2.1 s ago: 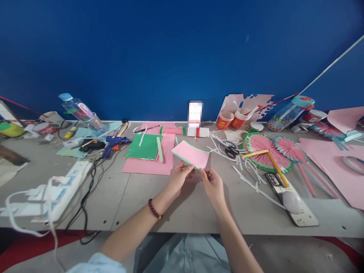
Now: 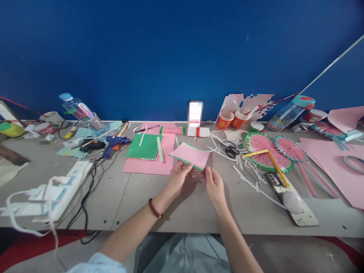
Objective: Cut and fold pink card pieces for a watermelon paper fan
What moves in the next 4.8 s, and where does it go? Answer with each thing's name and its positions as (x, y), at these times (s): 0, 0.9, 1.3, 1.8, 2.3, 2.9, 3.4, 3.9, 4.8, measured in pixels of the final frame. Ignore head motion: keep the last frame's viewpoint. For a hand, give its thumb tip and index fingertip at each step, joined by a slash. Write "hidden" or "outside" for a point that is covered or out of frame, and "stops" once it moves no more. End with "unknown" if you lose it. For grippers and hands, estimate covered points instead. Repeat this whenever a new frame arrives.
pink card with green edges: (191, 156) (191, 156) (191, 154) (176, 151) (161, 138) (163, 139) (184, 151) (195, 163) (196, 162)
pale green paper strip: (177, 142) (177, 142) (177, 142) (177, 142) (177, 142) (177, 153) (217, 124) (203, 132) (201, 149)
left hand: (194, 163)/(192, 164) (187, 159)/(191, 164) (187, 159)/(188, 165) (159, 146)/(161, 144) (146, 144)/(147, 141) (147, 143)/(149, 139) (170, 148)/(174, 146) (184, 157)/(183, 153) (183, 154)/(184, 159)
right hand: (207, 168)/(204, 177) (201, 171)/(203, 176) (203, 170)/(203, 178) (212, 151)/(211, 153) (180, 141)/(178, 142) (180, 138)/(178, 138) (217, 120)/(217, 114) (205, 132)/(201, 126) (195, 136)/(196, 138)

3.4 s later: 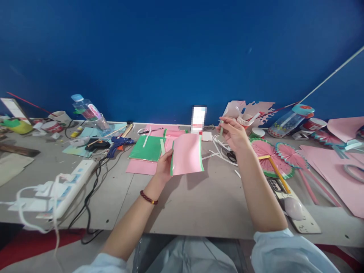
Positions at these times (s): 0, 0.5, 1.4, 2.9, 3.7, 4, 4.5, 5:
pink card with green edges: (187, 154) (197, 166) (198, 165) (202, 155) stops
pale green paper strip: (221, 129) (209, 135) (207, 151) (195, 166) stops
left hand: (173, 150)/(177, 148) (186, 160)/(185, 155) (186, 156)/(186, 162) (197, 166)/(201, 165) stops
right hand: (221, 124)/(221, 119) (209, 136)/(205, 130) (200, 139)/(200, 141) (197, 165)/(199, 166) stops

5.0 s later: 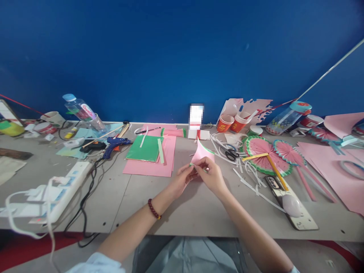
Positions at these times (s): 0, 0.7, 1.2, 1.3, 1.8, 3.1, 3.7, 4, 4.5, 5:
left hand: (195, 166)/(200, 167) (195, 165)/(201, 165) (192, 164)/(200, 166) (192, 164)/(199, 167) (191, 162)/(196, 167) (190, 162)/(196, 166) (190, 161)/(194, 166) (195, 166)/(198, 165) (190, 163)/(189, 155) (192, 163)/(196, 167)

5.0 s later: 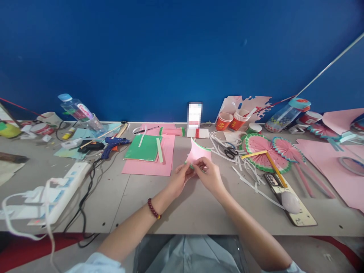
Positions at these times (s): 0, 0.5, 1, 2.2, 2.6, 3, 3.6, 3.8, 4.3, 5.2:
pink card with green edges: (197, 152) (195, 152) (194, 153) (190, 154) (190, 152) (189, 152) (191, 152) (193, 153) (189, 152) (188, 153)
pale green paper strip: (191, 165) (189, 164) (189, 162) (187, 162) (187, 162) (186, 161) (187, 161) (188, 161) (185, 160) (184, 160)
left hand: (191, 162)/(195, 166) (188, 160)/(192, 164) (187, 159)/(189, 165) (191, 163)/(190, 169) (190, 162)/(187, 168) (189, 161)/(187, 166) (189, 161)/(190, 165) (193, 163)/(196, 167) (192, 163)/(195, 167) (192, 163)/(189, 169)

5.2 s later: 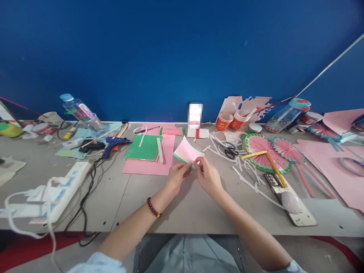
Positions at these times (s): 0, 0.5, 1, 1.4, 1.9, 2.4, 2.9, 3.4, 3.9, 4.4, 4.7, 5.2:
pink card with green edges: (188, 152) (190, 153) (188, 152) (188, 152) (188, 153) (187, 154) (184, 154) (184, 156) (184, 157) (183, 153) (184, 154) (174, 156)
pale green paper strip: (184, 160) (185, 158) (184, 159) (185, 159) (183, 159) (183, 160) (182, 159) (179, 158) (179, 160) (180, 157) (181, 158) (174, 164)
left hand: (192, 163)/(190, 169) (194, 164)/(196, 169) (192, 163)/(194, 168) (190, 160)/(194, 167) (195, 163)/(197, 171) (192, 162)/(195, 168) (193, 164)/(194, 168) (189, 162)/(191, 165) (189, 161)/(191, 167) (178, 154)/(180, 161) (169, 150)/(172, 153) (161, 152)/(161, 156)
right hand: (197, 165)/(194, 164) (198, 166)/(195, 164) (197, 165)/(194, 164) (197, 166)/(195, 165) (198, 165)/(196, 164) (198, 165)/(196, 164) (199, 163)/(198, 163) (196, 162)/(196, 169) (195, 164)/(192, 169) (194, 164)/(192, 170) (194, 165)/(191, 171) (200, 162)/(195, 165)

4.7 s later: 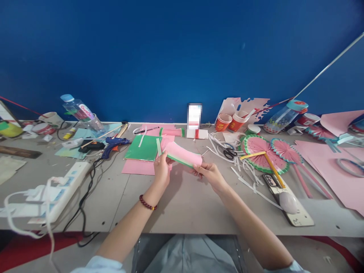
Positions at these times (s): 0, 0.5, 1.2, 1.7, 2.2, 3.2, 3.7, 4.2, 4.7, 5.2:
pink card with green edges: (183, 155) (173, 156) (174, 162) (200, 174) (196, 156) (191, 158) stops
pale green paper strip: (180, 159) (173, 164) (170, 169) (178, 176) hidden hidden hidden hidden hidden hidden
white tape backing strip: hidden (197, 155) (212, 152) hidden hidden hidden hidden hidden hidden hidden
left hand: (168, 151)/(171, 153) (160, 153)/(160, 157) (159, 148)/(163, 149) (180, 153)/(176, 160) (180, 151)/(181, 150) (181, 172)/(183, 173) (181, 169)/(184, 171) (183, 168)/(185, 171) (183, 168)/(185, 170) (184, 168)/(183, 169)
right hand: (193, 165)/(190, 171) (199, 163)/(194, 166) (203, 159)/(207, 152) (214, 145)/(200, 155) (213, 148)/(211, 148) (208, 170)/(204, 170) (207, 167)/(207, 169) stops

